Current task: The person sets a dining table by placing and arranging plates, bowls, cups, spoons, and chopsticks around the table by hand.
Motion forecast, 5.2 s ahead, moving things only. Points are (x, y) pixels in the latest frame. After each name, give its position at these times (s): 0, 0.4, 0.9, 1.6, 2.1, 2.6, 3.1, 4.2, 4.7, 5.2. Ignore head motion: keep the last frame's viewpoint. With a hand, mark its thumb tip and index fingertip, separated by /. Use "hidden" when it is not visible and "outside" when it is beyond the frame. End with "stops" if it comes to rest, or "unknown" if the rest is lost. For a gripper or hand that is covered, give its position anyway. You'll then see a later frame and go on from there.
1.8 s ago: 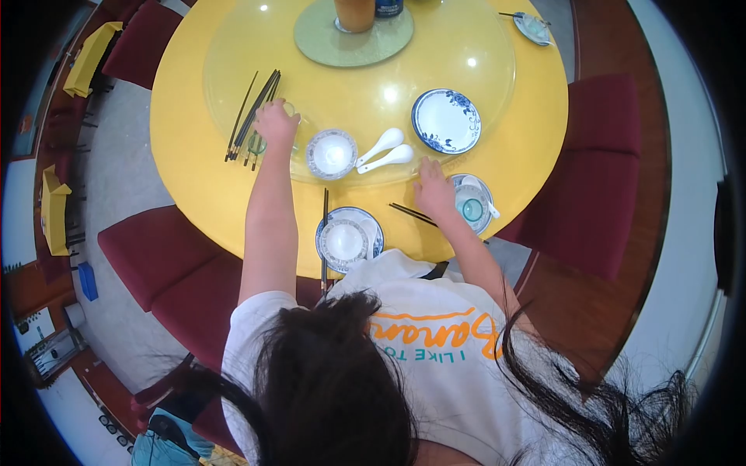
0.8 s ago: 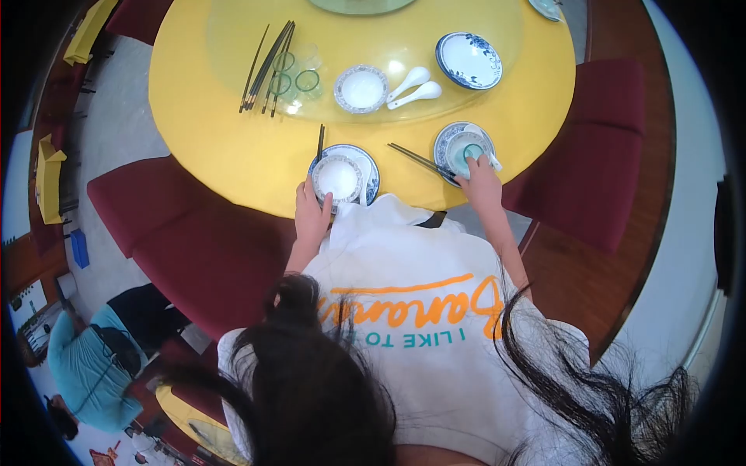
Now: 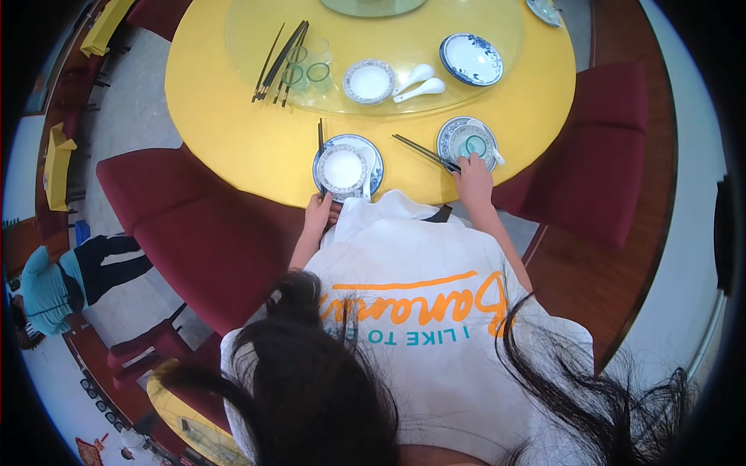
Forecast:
pair of black chopsticks: (322, 163) (306, 161) (239, 65) (274, 40) (285, 41) (280, 49) (280, 49) hidden hidden hidden
green-rimmed glass cup: (473, 146) (473, 148) (475, 144) (476, 133) (474, 131) (477, 138) (474, 144) (418, 137) (312, 56) (307, 47)
left hand: (328, 193)/(330, 196) (308, 196)/(311, 201) (239, 97)/(238, 104) (264, 60)/(259, 62) (276, 58)/(271, 56) (268, 67)/(261, 54) (356, 180)/(346, 143) (410, 159)/(423, 114) (326, 67)/(313, 43) (322, 53)/(302, 36)
right hand: (457, 176)/(461, 161) (463, 177)/(469, 161) (467, 155)/(475, 138) (478, 153)/(486, 135) (465, 148)/(472, 130) (472, 148)/(484, 126) (465, 150)/(482, 127) (402, 148)/(422, 104) (411, 153)/(440, 105) (425, 149)/(452, 109)

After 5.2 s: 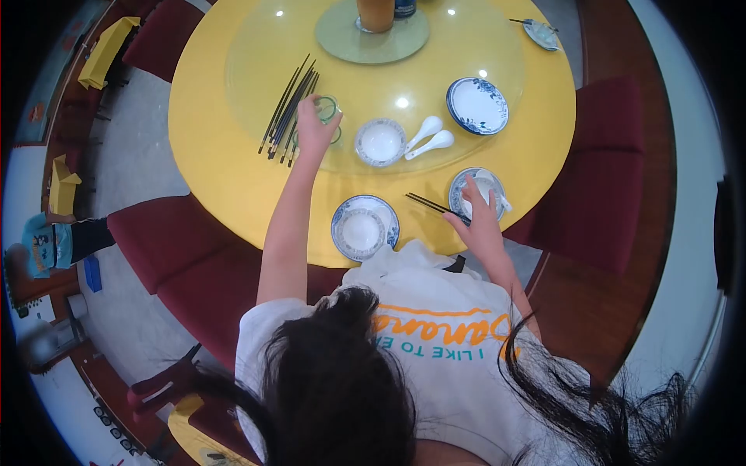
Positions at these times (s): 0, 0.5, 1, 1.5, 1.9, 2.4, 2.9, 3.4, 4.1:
green-rimmed glass cup: (325, 110) (335, 99) (341, 116) stops
small blue-and-white bowl: (360, 231) (360, 231) (360, 231) (360, 231) (366, 229) (377, 176) (388, 132) (389, 135) hidden
small blue-and-white bowl: (483, 193) (483, 193) (483, 193) (483, 193) (478, 195) (477, 193) (479, 196) (481, 190) (368, 140)
left hand: (340, 116)/(318, 97) (352, 106)/(328, 88) (353, 126)/(339, 107) (351, 146)/(329, 119) (386, 250)/(378, 211) (395, 196)/(383, 157) (407, 150)/(390, 114) (411, 156)/(390, 116) (348, 271)/(312, 251)
right hand: (448, 217)/(471, 179) (446, 215)/(468, 177) (451, 214)/(467, 180) (482, 202)/(497, 179) (474, 207)/(494, 183) (463, 208)/(488, 176) (462, 210)/(490, 178) (465, 205)/(490, 174) (369, 165)/(363, 125)

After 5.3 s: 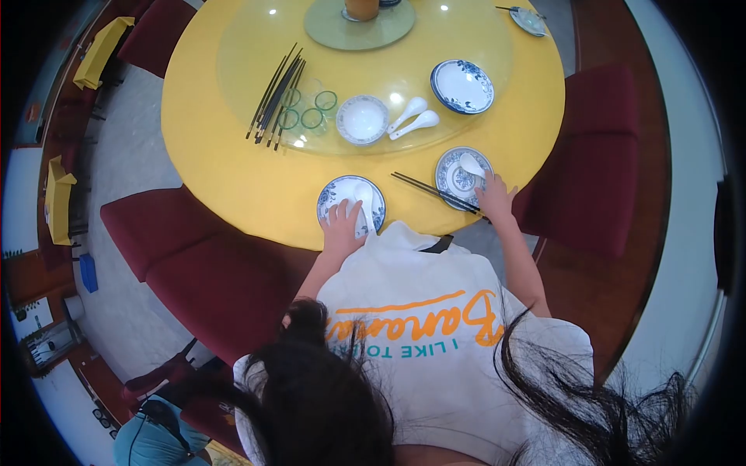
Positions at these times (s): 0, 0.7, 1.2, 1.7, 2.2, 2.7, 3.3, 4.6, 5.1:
white ceramic spoon: (473, 167) (481, 168) (442, 121) (428, 124) (419, 125) (417, 123) (423, 130) stops
white ceramic spoon: (366, 203) (362, 200) (358, 198) (352, 199) (353, 198) (354, 198) (390, 175) (420, 118) (416, 112)
left hand: (366, 236)/(360, 204) (366, 234)/(373, 215) (365, 230)/(365, 214) (352, 223)/(352, 207) (351, 224)/(350, 209) (352, 225)/(352, 210) (379, 203)/(382, 188) (359, 191)/(346, 172) (335, 224)/(322, 210)
right hand: (479, 190)/(489, 173) (493, 181)/(496, 178) (452, 141)/(449, 141) (423, 132)/(419, 133) (410, 132)/(412, 131) (407, 130)/(411, 130) (402, 174)/(405, 169) (430, 143)/(423, 135) (438, 109)/(429, 102)

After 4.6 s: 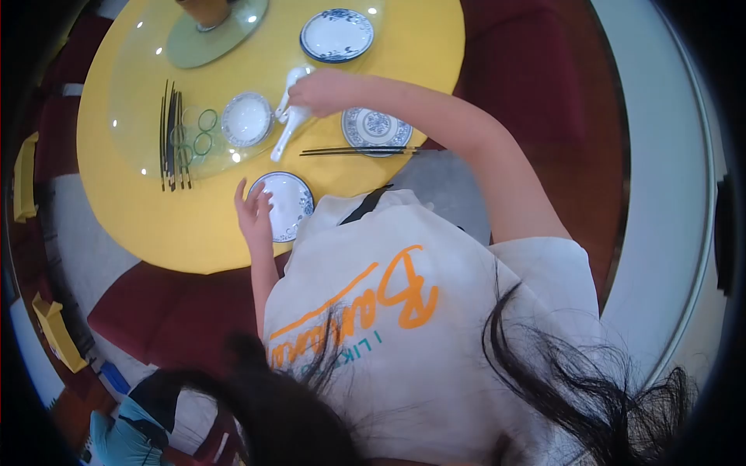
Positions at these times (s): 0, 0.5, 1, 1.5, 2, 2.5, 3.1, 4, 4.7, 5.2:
pair of black chopsticks: (360, 150) (360, 150) (360, 150) (360, 150) (357, 149) (343, 143) (220, 188) (167, 126) (172, 136) (172, 136)
plate with blue medallion pattern: (378, 126) (378, 126) (378, 126) (378, 126) (378, 126) (378, 126) (378, 126) (378, 121) (341, 26) (330, 30)
white plate with blue floral rim: (281, 206) (281, 206) (281, 206) (281, 205) (283, 203) (283, 202) (285, 201) (285, 201) (283, 204) (303, 191)
left hand: (264, 194)/(246, 181) (262, 233)/(247, 225) (268, 242)/(253, 235) (278, 232)/(263, 234) (275, 224)/(272, 221) (270, 229)/(253, 233) (214, 189)/(231, 182) (172, 131)/(166, 131) (276, 228)/(263, 230) (294, 221)/(279, 226)
right hand: (314, 109)/(303, 104) (312, 68)/(300, 67) (300, 66)/(292, 66) (328, 75)/(325, 60) (381, 139)/(389, 116) (359, 156)/(362, 149) (270, 203)/(263, 189) (384, 150)/(389, 140) (368, 37)/(367, 31) (358, 34)/(358, 29)

